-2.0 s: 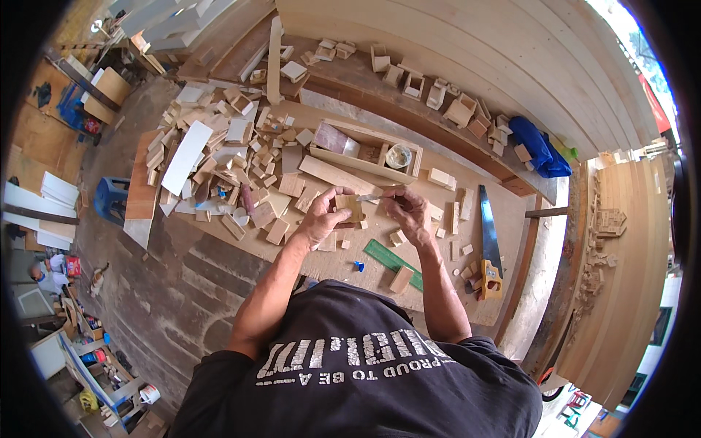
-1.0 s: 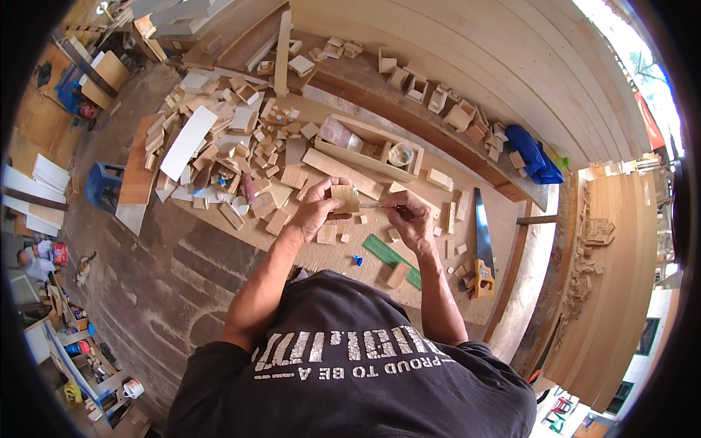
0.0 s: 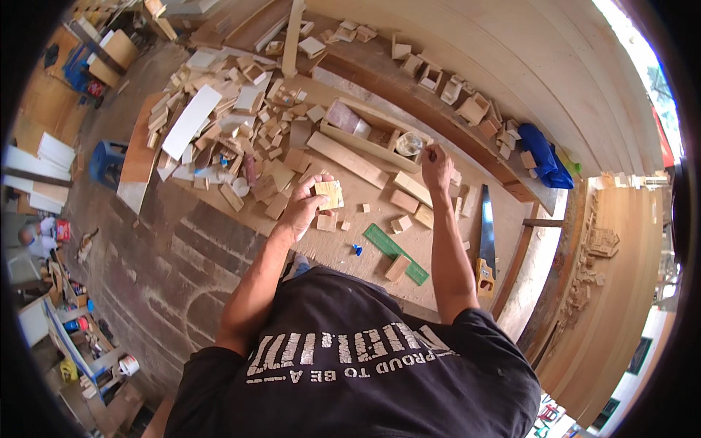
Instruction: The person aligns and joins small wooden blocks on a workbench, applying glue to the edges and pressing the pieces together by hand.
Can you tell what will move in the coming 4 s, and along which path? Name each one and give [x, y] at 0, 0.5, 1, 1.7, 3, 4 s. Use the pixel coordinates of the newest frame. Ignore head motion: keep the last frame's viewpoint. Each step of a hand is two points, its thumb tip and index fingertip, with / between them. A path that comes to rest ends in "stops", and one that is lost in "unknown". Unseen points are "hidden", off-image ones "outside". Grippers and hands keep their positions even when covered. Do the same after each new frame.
square wooden block: [329, 195] [308, 213] [333, 214] [344, 209] [345, 207] [325, 196]
tiny wooden cube: [365, 208] [365, 208] [364, 212] [355, 209] [357, 203] [333, 200]
left hand: [327, 198]/[332, 180] [308, 212]/[311, 198] [335, 212]/[339, 201] [353, 212]/[353, 200] [352, 203]/[357, 194] [326, 187]/[327, 178]
right hand: [425, 151]/[427, 149] [374, 207]/[372, 199] [363, 215]/[365, 208] [359, 217]/[359, 207] [361, 207]/[364, 205] [348, 227]/[350, 216]

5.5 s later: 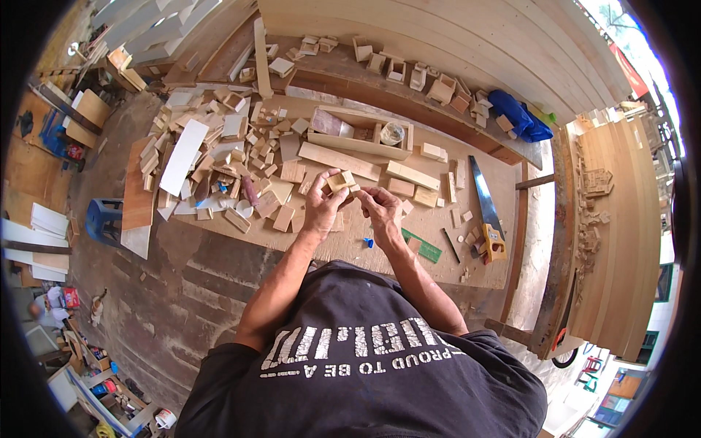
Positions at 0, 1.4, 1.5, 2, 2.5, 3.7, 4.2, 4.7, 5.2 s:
square wooden block: [340, 183] [332, 189] [333, 189] [337, 191] [337, 195] [366, 191] [361, 193] [364, 198] [363, 198]
flat wooden plate: [337, 222] [337, 222] [337, 222] [337, 222] [337, 222] hidden hidden [339, 216] [340, 181]
tiny wooden cube: [348, 177] [344, 183] [345, 183] [348, 188] [349, 193] hidden hidden hidden [371, 201]
tiny wooden cube: [355, 188] [348, 197] [348, 197] [352, 200] [351, 204] hidden hidden hidden [362, 207]
left hand: [346, 189]/[339, 171] [344, 195]/[338, 180] [345, 196]/[339, 181] [349, 199]/[343, 185] [350, 207]/[343, 187] [360, 202]/[358, 198] [350, 202]/[345, 198] [340, 224]/[339, 206] [341, 193]/[345, 174]
right hand: [361, 192]/[358, 192] [352, 206]/[349, 194] [353, 207]/[349, 195] [356, 209]/[352, 201] [354, 204]/[358, 197] [373, 199]/[368, 199] [365, 199]/[364, 198] [370, 202]/[372, 201] [403, 172]/[404, 169]

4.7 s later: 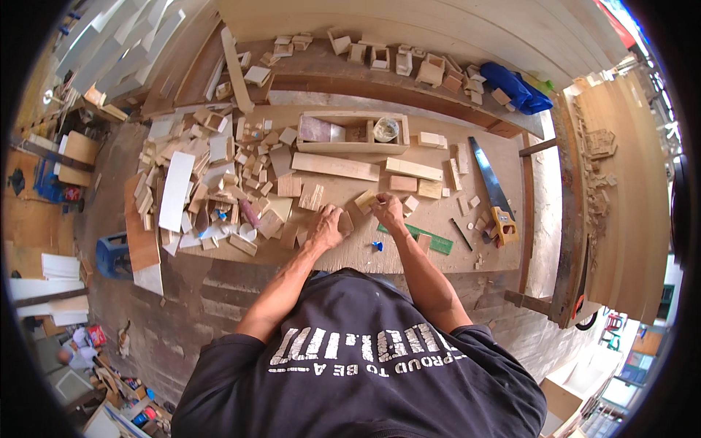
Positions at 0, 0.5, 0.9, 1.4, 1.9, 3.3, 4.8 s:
square wooden block: [365, 200] [364, 201] [364, 201] [371, 199] [357, 187] [361, 196] hidden
flat wooden plate: [343, 222] [337, 187] [363, 186] [402, 183] [377, 173] [374, 180] [367, 203]
left hand: [345, 230]/[341, 211] [341, 199]/[342, 178] [353, 197]/[354, 173] [374, 208]/[368, 186] [357, 193]/[360, 173] [364, 210]/[360, 188] [370, 181]/[371, 143]
right hand: [372, 201]/[374, 198] [401, 166]/[401, 162] [369, 189]/[367, 177] [405, 190]/[408, 180] [381, 182]/[385, 173] [375, 180]/[373, 182] [391, 137]/[392, 137]

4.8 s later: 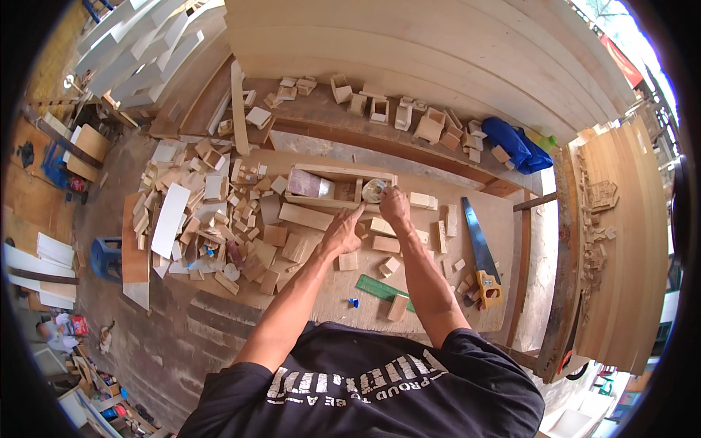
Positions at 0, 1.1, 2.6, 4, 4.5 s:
square wooden block: hidden [346, 239] [321, 247] [327, 254] [330, 264]
thin glue applicator stick: [381, 191] [371, 233] [346, 257] [351, 236] [386, 187]
left hand: [355, 238]/[360, 201] [352, 258]/[349, 218] [331, 263]/[328, 226] [337, 269]/[333, 235] [327, 267]/[329, 247]
right hand: [382, 194]/[383, 194] [391, 231]/[386, 231] [359, 269]/[358, 262] [363, 240]/[360, 239] [388, 190]/[390, 184]

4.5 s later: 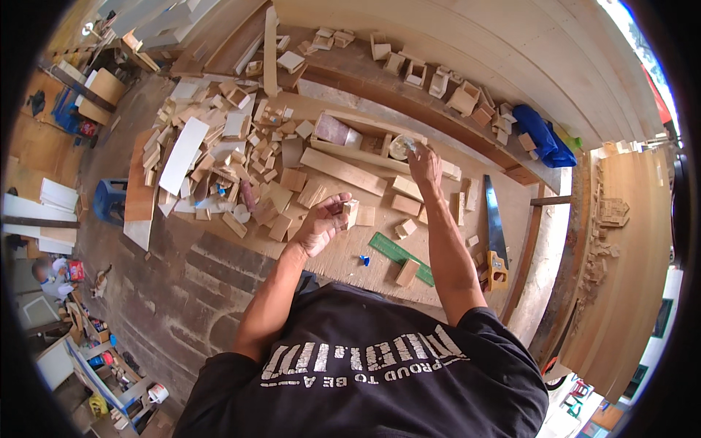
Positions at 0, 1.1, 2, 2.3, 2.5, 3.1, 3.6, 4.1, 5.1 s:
square wooden block: [349, 214] [346, 225] [348, 231] [350, 222] [349, 220] [354, 222] stops
left hand: [344, 217]/[347, 197] [346, 220]/[349, 214] [344, 210]/[348, 223] [346, 217]/[336, 208] [346, 230]/[347, 204] [348, 232]/[350, 209] [348, 232]/[349, 211] [344, 227]/[349, 214] [350, 223]/[342, 214]
right hand: [413, 150]/[416, 145] [367, 218]/[376, 205] [356, 241]/[356, 212] [362, 231]/[361, 211] [363, 228]/[360, 211] [367, 229]/[368, 210] [365, 229]/[367, 211] [365, 230]/[365, 211] [367, 221]/[371, 216]

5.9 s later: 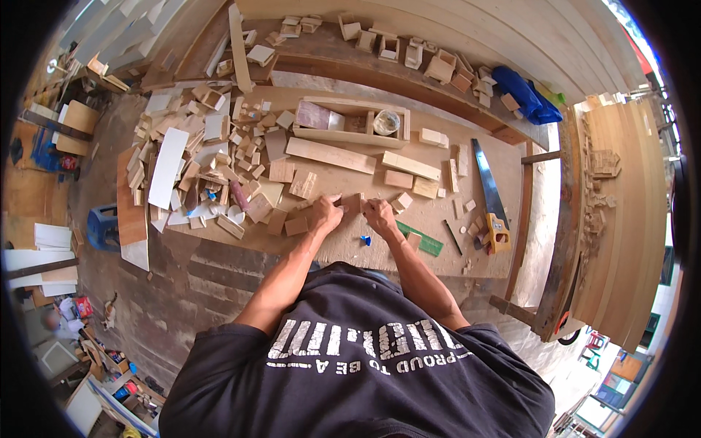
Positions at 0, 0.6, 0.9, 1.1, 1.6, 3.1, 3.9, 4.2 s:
square wooden block: [349, 205] [351, 196] [356, 190] [356, 190] [361, 188] [360, 190] [349, 182] [354, 194]
flat wooden plate: [361, 203] [361, 192] [359, 178] [361, 177] [367, 176] [361, 172] [363, 178] [363, 193]
left hand: [347, 207]/[339, 197] [354, 207]/[347, 196] [350, 190]/[355, 197] [347, 185]/[356, 196] [354, 200]/[353, 187] [351, 181]/[357, 177] [362, 194]/[355, 163] [359, 203]/[357, 181]
right hand: [360, 203]/[365, 207] [372, 204]/[371, 190] [360, 203]/[367, 173] [351, 211]/[368, 169] [355, 205]/[369, 172] [349, 205]/[368, 166] [374, 197]/[370, 176] [361, 198]/[363, 186]

